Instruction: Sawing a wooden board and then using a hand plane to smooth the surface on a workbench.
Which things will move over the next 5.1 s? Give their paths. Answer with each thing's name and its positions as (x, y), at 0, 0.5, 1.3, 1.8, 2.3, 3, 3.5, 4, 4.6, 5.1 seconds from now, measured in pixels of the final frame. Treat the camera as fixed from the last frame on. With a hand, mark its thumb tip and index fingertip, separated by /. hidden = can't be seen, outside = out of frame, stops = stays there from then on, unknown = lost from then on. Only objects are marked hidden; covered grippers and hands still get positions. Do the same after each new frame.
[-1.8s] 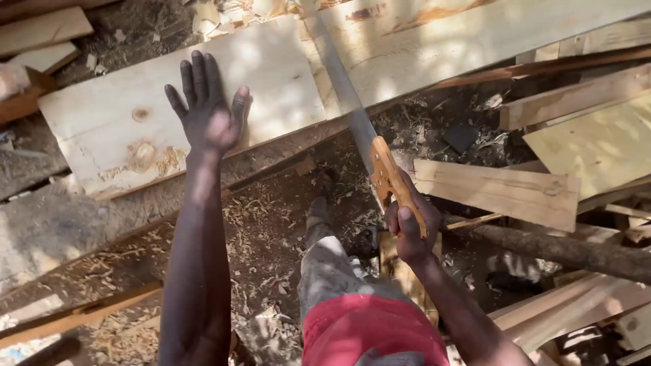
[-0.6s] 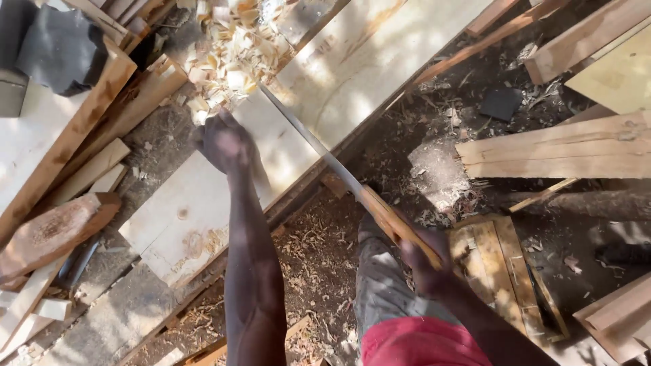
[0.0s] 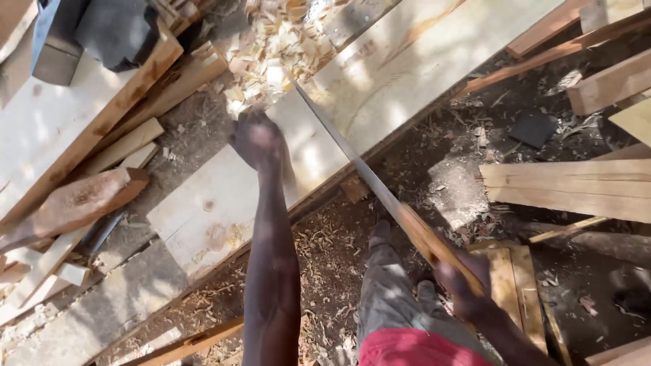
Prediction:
hand saw with orange wooden handle: (384, 195) (405, 222) (359, 169) (400, 232) (366, 170) (381, 196) (305, 93) (400, 99) (501, 140) (499, 141)
short pale board with a knot: (244, 185) (243, 188) (245, 190) (238, 190) (244, 191) (240, 191) (240, 183) (241, 173) (243, 166) (240, 162)
long pale board with brown streak: (422, 56) (422, 56) (422, 56) (422, 56) (422, 56) (422, 56) (422, 56) (531, 62) (576, 79) (571, 65)
left hand: (259, 112)/(267, 119) (254, 114)/(258, 121) (255, 116)/(263, 128) (247, 114)/(257, 124) (255, 112)/(256, 123) (251, 113)/(255, 125) (250, 106)/(252, 119) (275, 98)/(272, 99) (357, 133)/(331, 112) (315, 93)/(321, 77)
right hand: (444, 266)/(430, 233) (483, 318)/(459, 282) (419, 235)/(411, 226) (473, 337)/(455, 292) (413, 238)/(398, 208) (416, 257)/(396, 224) (338, 131)/(331, 113) (442, 183)/(431, 136) (529, 243)/(540, 191) (533, 239)/(538, 196)

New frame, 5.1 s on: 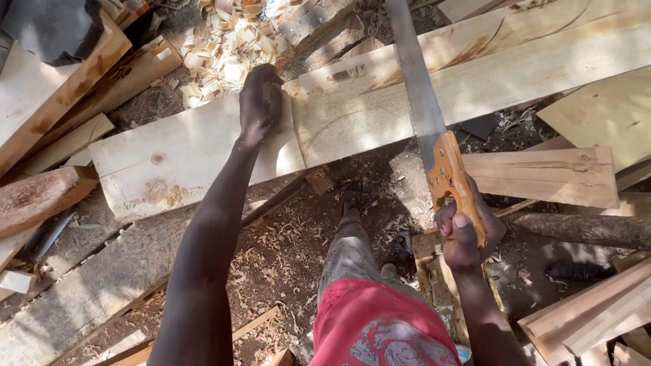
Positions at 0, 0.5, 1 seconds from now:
hand saw with orange wooden handle: (432, 132) (429, 120) (370, 12)
short pale board with a knot: (198, 155) (187, 155) (177, 155)
long pale board with brown streak: (473, 69) (443, 72) (381, 20)
left hand: (271, 86)/(277, 71) (288, 96)/(294, 89) (258, 76)/(273, 74)
right hand: (459, 215)/(464, 179) (455, 209)/(460, 167) (400, 105)/(416, 61)

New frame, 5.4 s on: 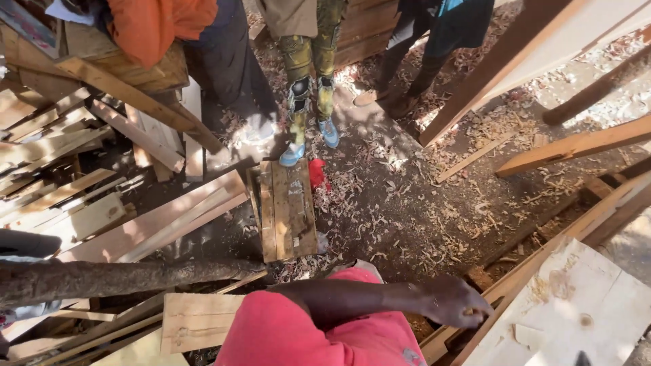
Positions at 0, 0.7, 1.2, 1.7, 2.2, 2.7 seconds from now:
left hand: (479, 316)/(495, 316) outside/(490, 364) (527, 364)/(535, 360) outside outside outside

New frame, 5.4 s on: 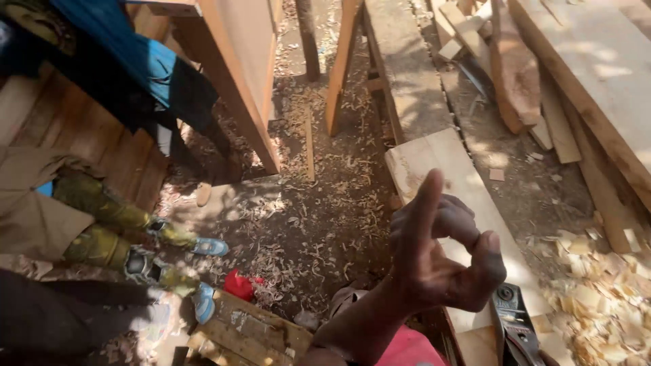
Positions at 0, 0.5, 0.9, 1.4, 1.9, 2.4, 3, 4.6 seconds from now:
metal hand plane: hidden hidden hidden (514, 344) (490, 324) (465, 303) (394, 256) (347, 276)
silver plane lever cap: hidden hidden hidden (519, 356) (495, 334) (469, 310) (394, 257) (339, 286)
left hand: (480, 250)/(434, 204) outside (470, 346)/(490, 355) (466, 307)/(483, 300) (393, 293)/(417, 288) (433, 300)/(466, 287) (389, 251)/(422, 272) (322, 269)/(371, 261)

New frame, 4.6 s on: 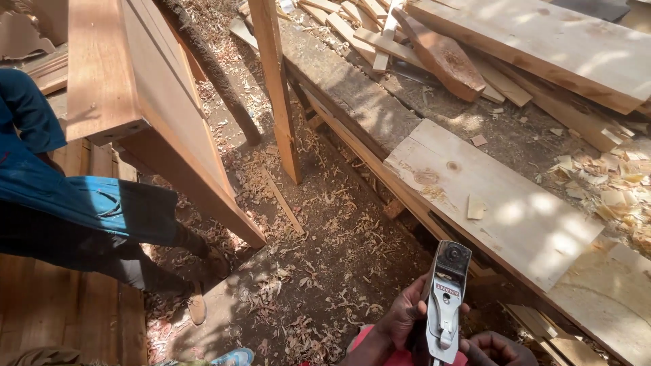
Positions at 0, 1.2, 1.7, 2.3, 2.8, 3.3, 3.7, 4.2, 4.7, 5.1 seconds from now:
metal hand plane: (446, 302) (433, 277) (424, 273) (422, 281) (390, 286) (496, 239) (575, 270) (535, 279) (477, 257) (444, 297)
silver plane lever cap: (445, 317) (434, 292) (427, 288) (422, 294) (391, 297) (528, 248) (513, 255) (497, 263) (482, 270) (451, 308)
left hand: (422, 310)/(451, 274) (418, 295)/(440, 258) (408, 291)/(431, 256) (402, 295)/(416, 256) (374, 297)/(412, 276) (430, 283)/(448, 187) (586, 285)/(577, 218) (550, 237)/(547, 231) (458, 271)/(469, 234) (433, 317)/(431, 266)

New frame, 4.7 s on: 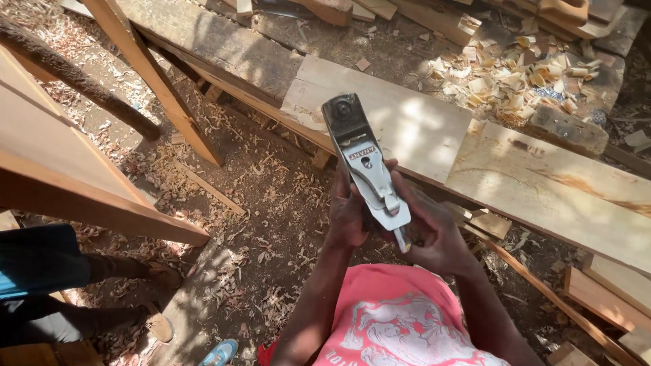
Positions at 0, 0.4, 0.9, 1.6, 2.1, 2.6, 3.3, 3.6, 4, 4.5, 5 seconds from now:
metal hand plane: (366, 168) (356, 215) (345, 221) (359, 222) (352, 224) (367, 229) (364, 224) (352, 221) (338, 202) (323, 182) (345, 205)
silver plane lever cap: (373, 178) (364, 222) (350, 232) (367, 237) (359, 241) (375, 246) (371, 241) (359, 234) (348, 211) (354, 214) hidden
left hand: (354, 186)/(359, 150) (349, 235)/(341, 192) (338, 236)/(334, 199) (351, 243)/(352, 209) (343, 247)/(351, 203) (361, 248)/(360, 208) (357, 244)/(356, 204) (346, 246)/(349, 196) (336, 221)/(330, 188) (329, 209)/(320, 175) (345, 227)/(332, 184)
right hand: (394, 233)/(398, 175) (388, 257)/(371, 218) (362, 250)/(360, 239) (340, 204)/(346, 196) (393, 187)/(387, 175) (351, 204)/(348, 204) (348, 199)/(349, 203) (363, 189)/(364, 191) (373, 197)/(372, 185) (392, 231)/(378, 229) (363, 232)/(370, 226)

